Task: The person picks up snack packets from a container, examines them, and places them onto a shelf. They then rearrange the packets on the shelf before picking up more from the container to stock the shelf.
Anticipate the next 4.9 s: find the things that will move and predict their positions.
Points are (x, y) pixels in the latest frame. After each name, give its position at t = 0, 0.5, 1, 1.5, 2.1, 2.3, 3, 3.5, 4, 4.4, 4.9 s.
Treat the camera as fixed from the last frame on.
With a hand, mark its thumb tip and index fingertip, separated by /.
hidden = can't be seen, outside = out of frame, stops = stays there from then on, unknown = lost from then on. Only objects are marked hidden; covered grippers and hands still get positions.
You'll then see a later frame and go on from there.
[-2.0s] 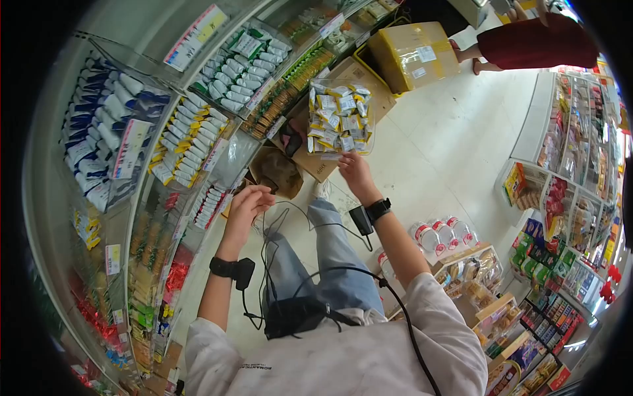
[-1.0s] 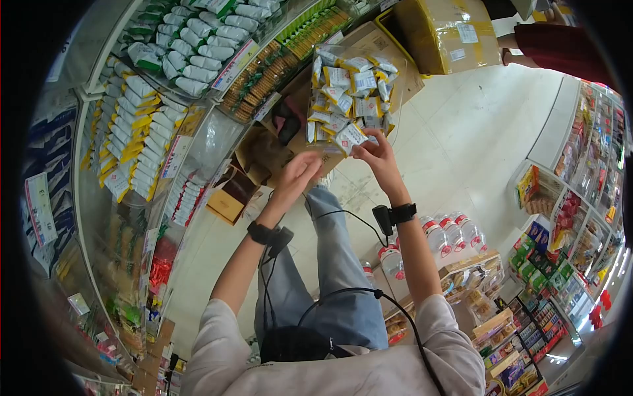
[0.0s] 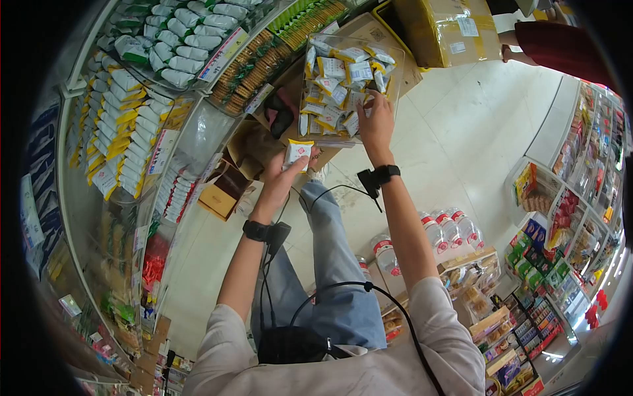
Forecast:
stack of yellow and white snack packets: (299, 154) (302, 163) (295, 163) (287, 158) (284, 157) (283, 155) (276, 161) (287, 164) (279, 169) (272, 170) (267, 173)
left hand: (304, 156)/(308, 142) (289, 146)/(304, 140) (287, 151)/(296, 139) (276, 149)/(286, 137) (264, 148)/(272, 141) (282, 153)/(277, 141) (276, 157)/(270, 146) (273, 156)/(280, 147) (272, 167)/(276, 150) (264, 170)/(266, 151) (260, 174)/(260, 154)
right hand: (359, 103)/(370, 93) (313, 161)/(312, 149) (349, 129)/(344, 120) (355, 131)/(357, 126) (299, 164)/(302, 158) (297, 163)/(301, 161) (332, 119)/(346, 115) (304, 159)/(298, 142) (283, 163)/(282, 153) (335, 104)/(341, 92) (347, 115)/(348, 107)

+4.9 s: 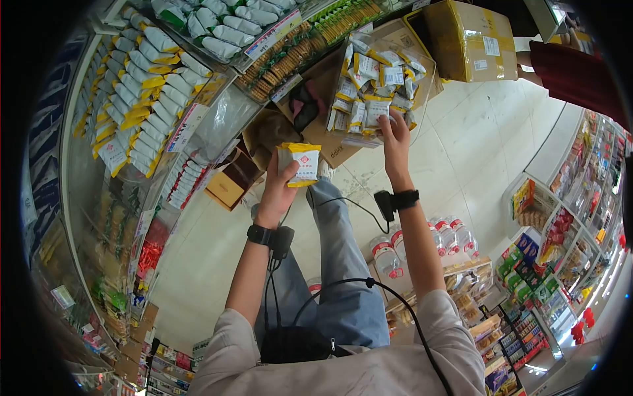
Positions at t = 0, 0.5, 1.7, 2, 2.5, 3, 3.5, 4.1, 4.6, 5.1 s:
stack of yellow and white snack packets: (300, 164) (246, 198) hidden hidden hidden hidden hidden hidden hidden hidden
left hand: (294, 164)/(292, 145) (245, 204)/(233, 166) unknown
right hand: (383, 117)/(382, 109) (335, 199)/(340, 164) unknown

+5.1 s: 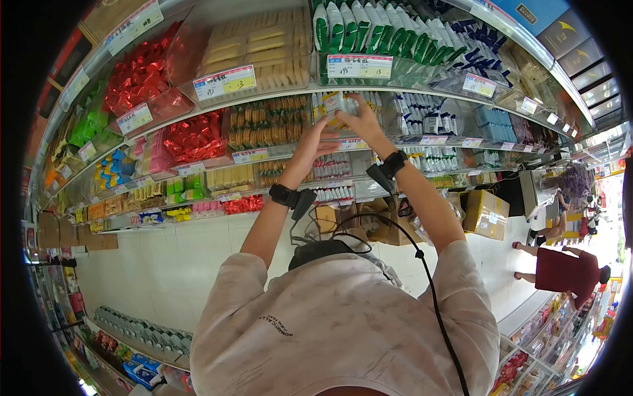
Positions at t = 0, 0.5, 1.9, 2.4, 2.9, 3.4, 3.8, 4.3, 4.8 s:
stack of yellow and white snack packets: (340, 107) (327, 110) (341, 118) (341, 113) (340, 112) (334, 115) (333, 114) (330, 119) (330, 119)
left hand: (325, 119)/(332, 125) (316, 136)/(321, 137) (329, 126)/(329, 125) (328, 121)/(327, 115) (329, 124)/(330, 115) (345, 140)/(341, 137) (355, 134)/(334, 135) (360, 141)/(338, 145) (350, 164)/(341, 153)
right hand: (337, 114)/(347, 96) (316, 125)/(332, 104) (337, 135)/(341, 110) (341, 125)/(344, 108) (337, 126)/(341, 107) (340, 125)/(345, 116) (338, 121)/(344, 116) (344, 129)/(346, 125) (341, 129)/(353, 130)

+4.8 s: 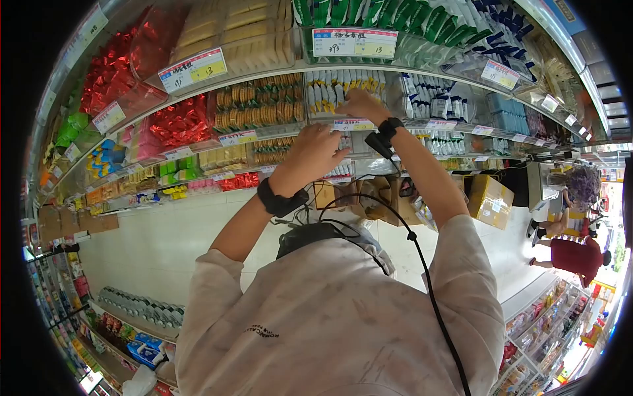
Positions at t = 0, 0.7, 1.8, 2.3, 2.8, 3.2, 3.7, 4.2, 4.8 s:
stack of yellow and white snack packets: hidden hidden hidden hidden hidden (448, 211) (433, 206) (415, 201) (424, 201)
left hand: (344, 151)/(335, 138) (263, 146)/(256, 139) (316, 159)/(313, 155) (390, 191)/(387, 187) (397, 201)/(394, 201) (408, 208)/(406, 208) (430, 199)/(430, 205) (420, 199)/(418, 198) (422, 189)/(424, 198)
right hand: (338, 108)/(352, 108) (330, 106)/(344, 110) (455, 184)/(450, 180) (459, 227)/(455, 225) (447, 218)/(447, 216) (443, 215)/(444, 212) (432, 216)/(436, 209) (429, 204)/(436, 204) (427, 208)/(431, 199)

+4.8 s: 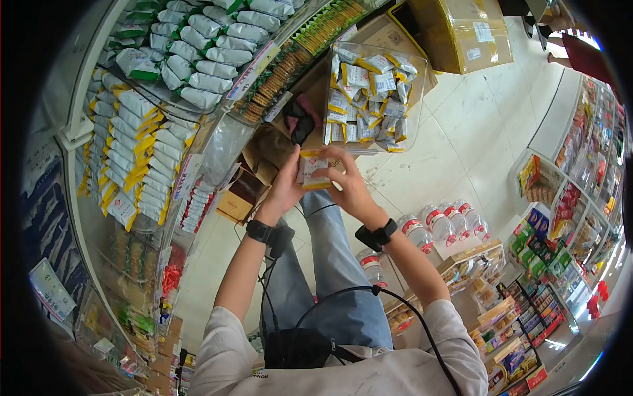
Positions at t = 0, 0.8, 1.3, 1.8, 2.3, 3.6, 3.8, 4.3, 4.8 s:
stack of yellow and white snack packets: (315, 170) (301, 177) (304, 170) (289, 155) (286, 164) (292, 171) (292, 171) (291, 178) (238, 288)
left hand: (296, 147)/(318, 150) (291, 159)/(307, 160) (287, 154)/(306, 150) (267, 146)/(286, 143) (288, 157)/(285, 145) (296, 171)/(292, 151) (295, 168)/(292, 151) (295, 176)/(289, 158) (244, 291)/(227, 235)
right hand: (330, 182)/(321, 168) (370, 128)/(375, 118) (369, 132)/(376, 130) (297, 177)/(299, 161) (347, 129)/(352, 121) (325, 158)/(325, 152) (360, 128)/(370, 119) (368, 141)/(375, 121) (298, 319)/(284, 262)

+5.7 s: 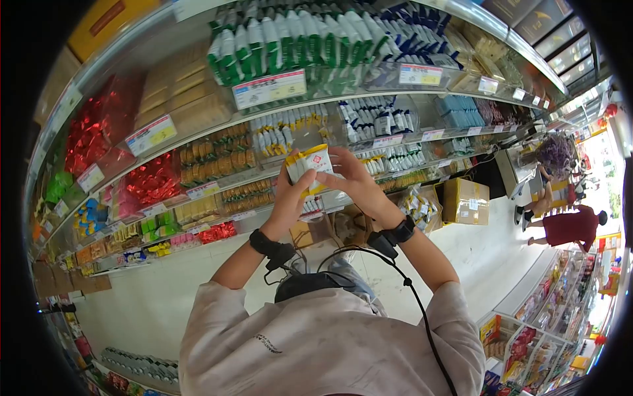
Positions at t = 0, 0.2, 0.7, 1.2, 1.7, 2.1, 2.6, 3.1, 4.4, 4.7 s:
stack of yellow and white snack packets: (310, 168) (291, 165) (280, 161) (309, 121) (306, 129) stops
left hand: (309, 171)/(301, 153) (291, 168)/(285, 151) (274, 158)/(285, 149) (292, 166)/(281, 148) (299, 184)/(286, 153) (298, 186)/(286, 154) (302, 180)/(287, 148) (301, 167)/(289, 141) (306, 167)/(299, 138) (306, 166)/(298, 137)
right hand: (322, 177)/(323, 155) (300, 171)/(297, 162) (283, 162)/(280, 158) (300, 130)/(323, 116) (293, 139)/(318, 123) (296, 138)/(324, 120) (291, 138)/(306, 139) (295, 139)/(322, 120) (304, 140)/(317, 125) (307, 143)/(318, 126)

